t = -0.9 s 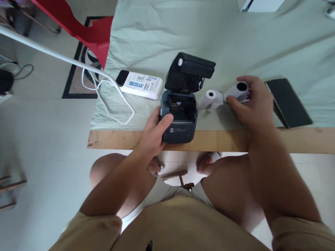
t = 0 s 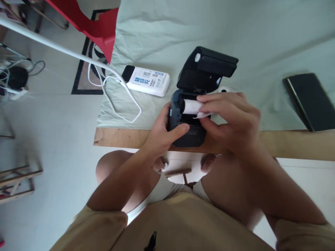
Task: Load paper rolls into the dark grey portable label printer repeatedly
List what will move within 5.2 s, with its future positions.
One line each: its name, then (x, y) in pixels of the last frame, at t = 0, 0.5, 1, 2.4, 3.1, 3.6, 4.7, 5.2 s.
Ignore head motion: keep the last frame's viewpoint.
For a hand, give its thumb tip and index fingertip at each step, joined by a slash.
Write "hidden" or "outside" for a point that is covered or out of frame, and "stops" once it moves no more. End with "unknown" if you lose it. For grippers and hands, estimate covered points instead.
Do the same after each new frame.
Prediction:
dark grey portable label printer: (189, 115) (190, 115) (191, 115) (192, 116) (194, 119) (192, 121) (191, 118) (197, 117)
white paper roll with black core: (195, 107) (193, 116) (193, 118) (193, 120) hidden hidden hidden hidden
left hand: (189, 127)/(181, 104) (191, 127)/(181, 104) (192, 129)/(179, 102) (192, 132)/(179, 103) (193, 134)/(182, 106) (187, 124)/(182, 110) (190, 120)/(181, 107) (198, 125)/(186, 109)
right hand: (203, 112)/(201, 116) (191, 137)/(194, 131) unknown

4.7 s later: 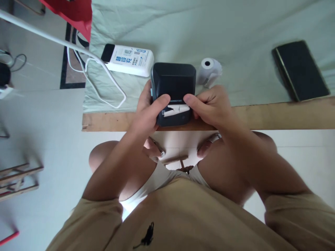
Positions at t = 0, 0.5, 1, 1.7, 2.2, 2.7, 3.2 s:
dark grey portable label printer: (173, 94) (177, 91) (182, 92) (181, 98) (181, 97) (178, 95) (178, 95)
left hand: (170, 93)/(163, 85) (176, 97)/(167, 85) unknown
right hand: (178, 96)/(196, 116) (184, 93)/(204, 116) (189, 95)/(210, 116) (187, 97)/(211, 115) (187, 95)/(210, 113) (194, 101)/(222, 110) (192, 102)/(221, 99)

